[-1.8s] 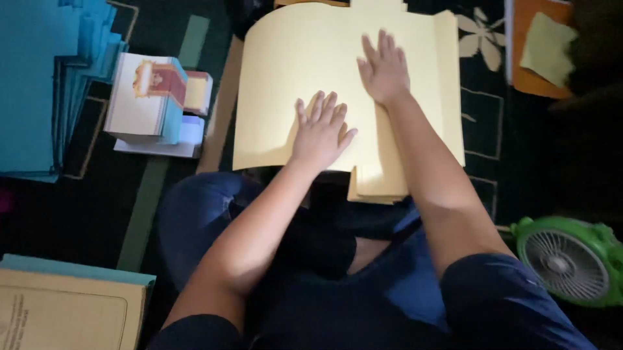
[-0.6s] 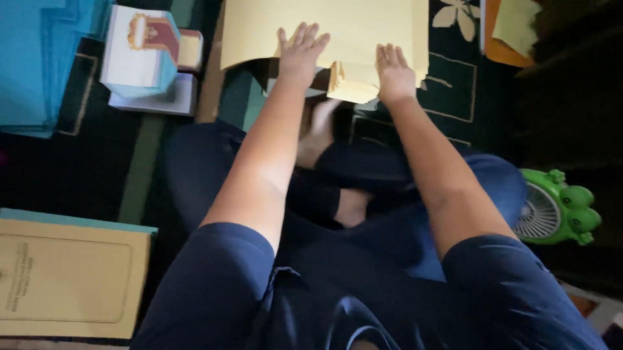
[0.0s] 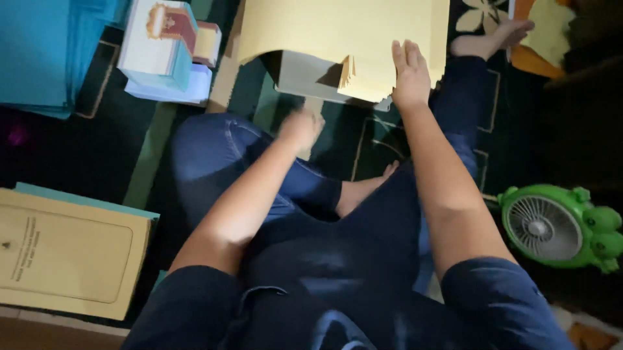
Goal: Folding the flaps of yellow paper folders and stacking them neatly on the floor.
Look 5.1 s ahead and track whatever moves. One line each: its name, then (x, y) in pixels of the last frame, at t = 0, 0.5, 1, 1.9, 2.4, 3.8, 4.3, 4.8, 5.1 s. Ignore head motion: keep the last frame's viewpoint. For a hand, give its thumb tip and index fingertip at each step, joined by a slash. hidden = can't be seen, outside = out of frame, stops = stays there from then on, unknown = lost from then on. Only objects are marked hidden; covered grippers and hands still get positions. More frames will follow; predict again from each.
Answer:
stack of open yellow folders: (343, 24) (343, 24) (343, 24) (338, 42) (340, 90) (334, 81) (340, 73) (330, 99) (334, 107)
left hand: (317, 116)/(312, 124) (345, 160)/(331, 163) (254, 32)/(261, 48) (276, 54)/(269, 54) (276, 100)/(271, 95) (351, 184)/(346, 190) (236, 72)/(225, 78) (260, 147)/(233, 120) (307, 189)/(317, 138)
right hand: (398, 82)/(394, 38) (393, 82)/(393, 36) (433, 86)/(430, 83) (418, 87)/(419, 90) (419, 137)/(415, 131) (427, 150)/(426, 145) (426, 148)/(430, 136) (431, 153)/(450, 139) (420, 156)/(445, 135)

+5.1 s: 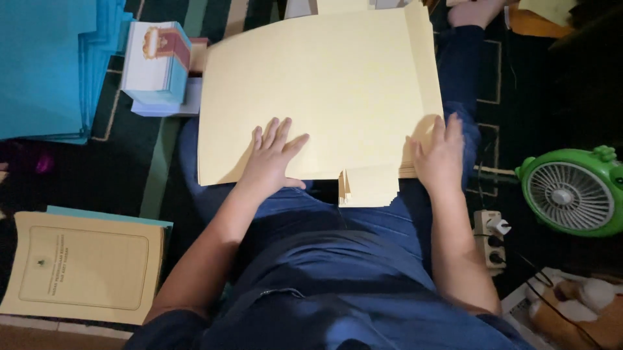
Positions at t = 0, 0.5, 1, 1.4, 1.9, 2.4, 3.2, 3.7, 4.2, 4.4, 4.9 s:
yellow folder with printed cover: (86, 267) (86, 267) (86, 267) (86, 267) (86, 267) (86, 267) (160, 219) (158, 219) (174, 245) (285, 179) (377, 125)
left hand: (303, 187)/(307, 137) (320, 122)/(317, 96) (309, 45)/(301, 23) (316, 96)/(310, 72) (318, 94)/(311, 70) (265, 164)/(267, 144) (171, 250)/(163, 254) (137, 225)/(141, 218) (121, 284)/(136, 298) (229, 200)/(237, 198) (321, 126)/(323, 105)
right hand: (415, 142)/(437, 119) (363, 128)/(382, 99) (370, 102)/(391, 73) (381, 72)/(404, 48) (344, 35)/(361, 12) (339, 99)/(357, 76) (227, 221)/(203, 204) (239, 218)/(221, 202) (249, 212)/(242, 202) (373, 161)/(370, 155) (429, 137)/(422, 124)

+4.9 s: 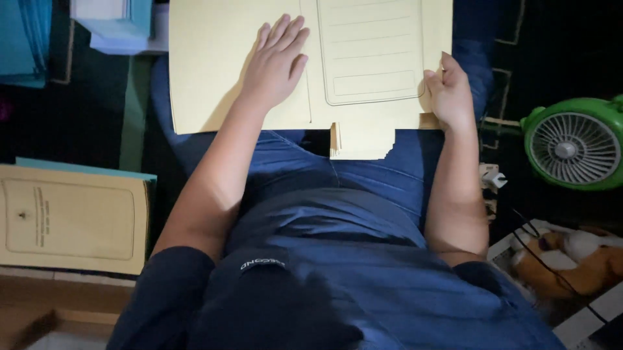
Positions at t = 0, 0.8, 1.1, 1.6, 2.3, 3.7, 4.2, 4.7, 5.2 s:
yellow folder with printed cover: (370, 53) (369, 14) (366, 11) (366, 13) (368, 18) (365, 14) (295, 26) (306, 25) (317, 34)
left hand: (305, 55)/(308, 28) (311, 61)/(304, 27) (310, 61)/(305, 30) (310, 62)/(305, 30) (313, 63)/(309, 31) (306, 56)/(306, 32) (246, 35)/(248, 3) outside (312, 9)/outside
right hand: (429, 71)/(423, 55) (431, 63)/(430, 48) (432, 60)/(434, 45) (434, 62)/(441, 54) (353, 163)/(364, 164) (472, 41)/(428, 76) (316, 88)/(295, 66) (297, 113)/(290, 73) (328, 82)/(345, 44)

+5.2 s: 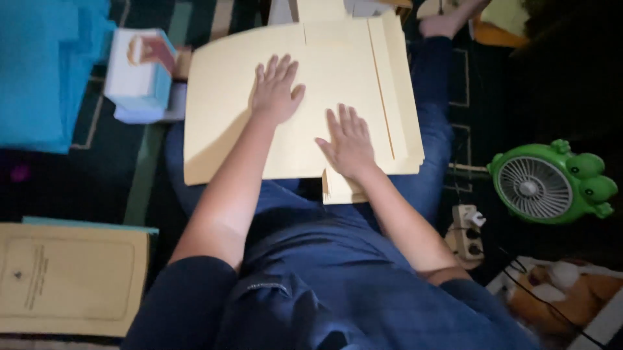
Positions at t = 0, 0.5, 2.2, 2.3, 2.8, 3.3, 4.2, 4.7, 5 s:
right hand: (317, 138)/(329, 109) (363, 112)/(377, 91) (365, 54)/(377, 36) (367, 65)/(376, 42) (372, 148)/(369, 104) (347, 169)/(360, 107) (303, 143)/(321, 113) (299, 134)/(319, 106) (311, 129)/(337, 102)

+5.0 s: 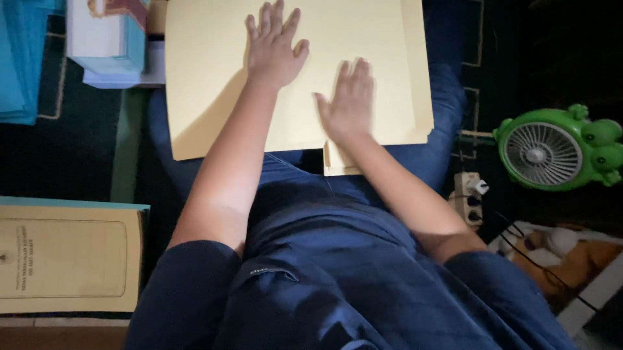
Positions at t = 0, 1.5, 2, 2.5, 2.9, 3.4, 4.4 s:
left hand: (305, 39)/(295, 8) (295, 31)/(283, 1) (296, 30)/(285, 1) (298, 36)/(286, 5) (299, 27)/outside (306, 112)/(297, 80) (305, 67)/(299, 39)
right hand: (311, 94)/(341, 61) (312, 1)/outside unknown

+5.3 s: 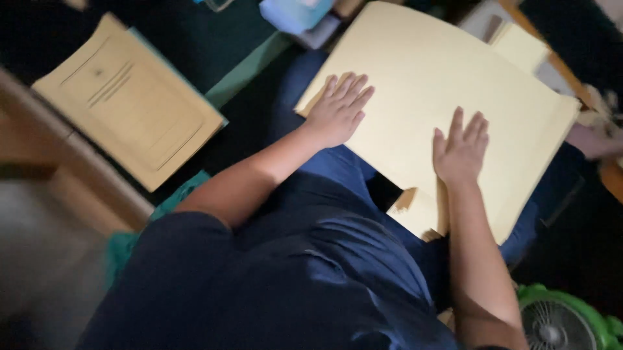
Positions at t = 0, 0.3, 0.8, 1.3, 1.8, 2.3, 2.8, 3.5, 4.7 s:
yellow folder with printed cover: (128, 105) (128, 105) (128, 105) (133, 106) (141, 98) (403, 68) (483, 154) (485, 141) (476, 149)
left hand: (366, 115)/(374, 90) (349, 106)/(354, 83) (160, 123)/(106, 122) (156, 125)/(88, 140) (105, 68)/(111, 68) (329, 44)/(320, 22) (423, 126)/(431, 120) (424, 142)/(437, 115) (417, 154)/(435, 116)
right hand: (432, 133)/(455, 111) (391, 118)/(414, 93) (341, 124)/(353, 90) (269, 118)/(270, 90) (265, 107)/(267, 81) (464, 122)/(472, 102) (502, 204)/(510, 199) (504, 195)/(514, 191) (503, 198)/(503, 201)

